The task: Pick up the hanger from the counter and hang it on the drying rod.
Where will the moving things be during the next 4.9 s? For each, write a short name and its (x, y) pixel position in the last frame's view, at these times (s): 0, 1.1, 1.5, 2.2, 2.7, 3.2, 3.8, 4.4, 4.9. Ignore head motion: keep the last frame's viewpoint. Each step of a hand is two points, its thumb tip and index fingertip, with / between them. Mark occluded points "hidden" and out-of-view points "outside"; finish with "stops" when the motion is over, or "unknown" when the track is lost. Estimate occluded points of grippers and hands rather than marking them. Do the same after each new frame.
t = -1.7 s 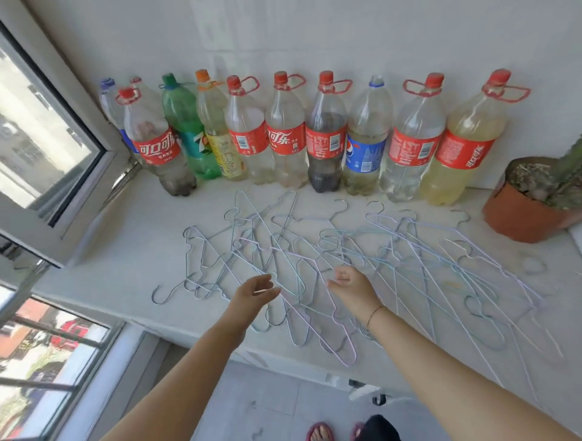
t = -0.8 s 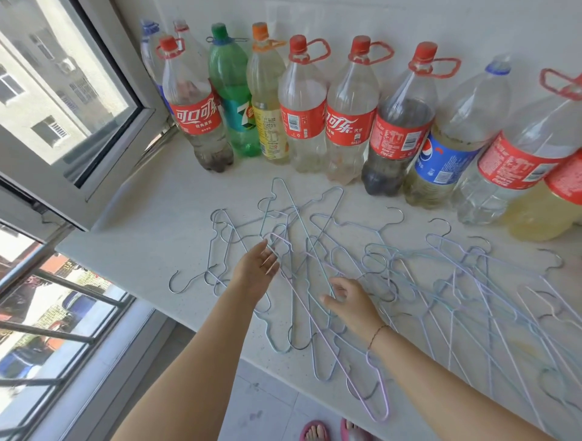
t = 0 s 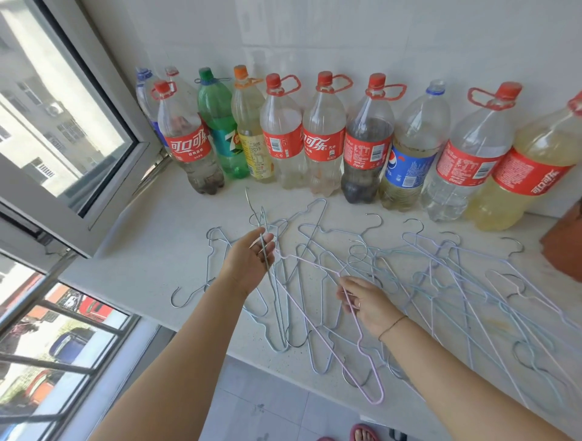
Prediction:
pale green wire hanger: (275, 277) outside hidden hidden hidden hidden hidden hidden hidden
pink wire hanger: (327, 314) outside hidden hidden hidden hidden hidden hidden hidden
left hand: (265, 232)/(270, 232) outside unknown
right hand: (339, 280)/(338, 283) outside unknown

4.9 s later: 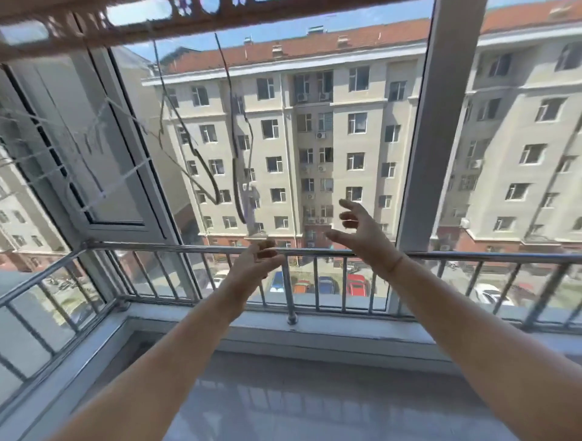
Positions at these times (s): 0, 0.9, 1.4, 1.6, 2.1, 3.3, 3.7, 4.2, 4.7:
left hand: (284, 258)/(279, 245) outside outside outside outside outside outside outside outside
right hand: (325, 230)/(338, 202) outside unknown

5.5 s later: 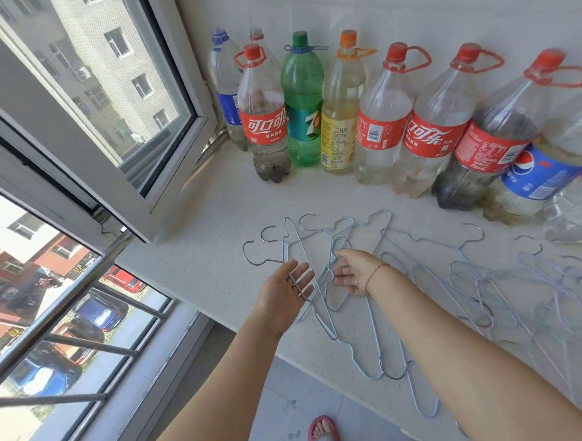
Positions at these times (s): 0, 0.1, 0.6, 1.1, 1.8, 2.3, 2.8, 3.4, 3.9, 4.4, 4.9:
light blue wire hanger: (307, 277) (308, 279) (313, 285) (298, 342) hidden hidden hidden hidden hidden hidden hidden
light blue wire hanger: (355, 253) (353, 252) (369, 251) (397, 304) hidden hidden hidden hidden hidden hidden hidden
left hand: (296, 263)/(304, 261) (295, 263)/(303, 262) (298, 260)/(309, 264) (308, 331)/(282, 292) unknown
right hand: (333, 252)/(334, 265) (333, 252)/(333, 266) (354, 243)/(353, 245) (383, 285)/(372, 273) unknown

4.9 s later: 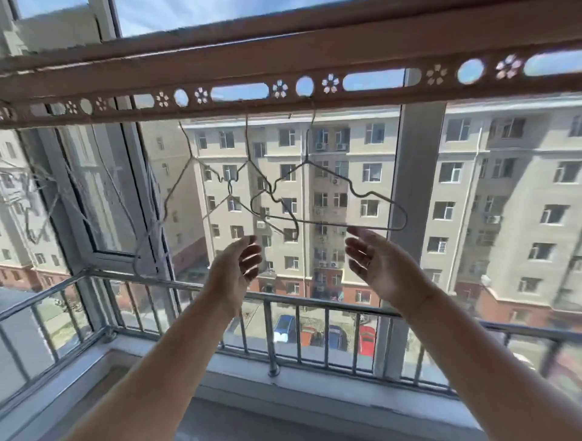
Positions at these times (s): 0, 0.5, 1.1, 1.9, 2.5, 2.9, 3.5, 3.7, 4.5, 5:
left hand: (248, 241)/(260, 240) (494, 361)/(485, 349) outside unknown
right hand: (357, 234)/(346, 230) (561, 346)/(560, 329) outside unknown

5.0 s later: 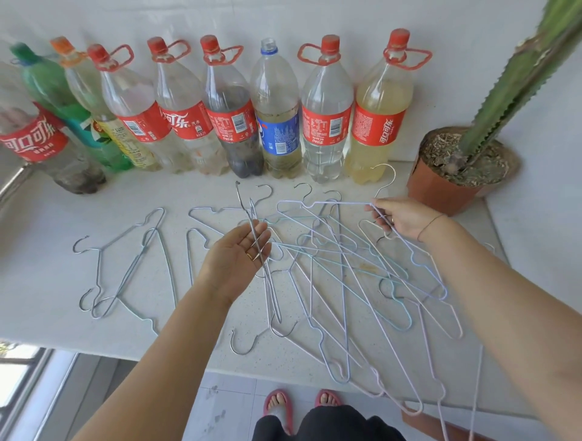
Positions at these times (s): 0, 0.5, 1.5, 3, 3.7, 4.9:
pale blue wire hanger: (264, 259) (205, 300) hidden hidden hidden hidden
lavender wire hanger: (375, 232) (327, 248) hidden hidden hidden hidden
left hand: (252, 225)/(262, 222) (169, 274)/(175, 263) unknown
right hand: (372, 200)/(367, 210) (294, 220)/(281, 214) unknown

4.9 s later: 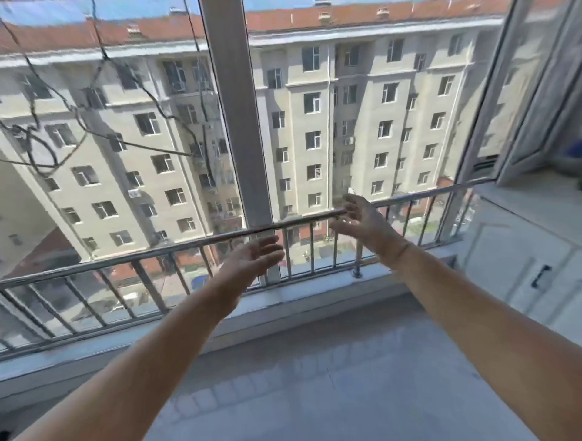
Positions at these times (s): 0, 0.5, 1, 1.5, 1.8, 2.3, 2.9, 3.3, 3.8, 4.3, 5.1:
left hand: (287, 256)/(284, 239) (485, 275)/(473, 256) outside outside outside outside outside outside outside outside outside
right hand: (328, 223)/(340, 197) (539, 267)/(554, 254) outside outside outside outside outside outside outside outside outside

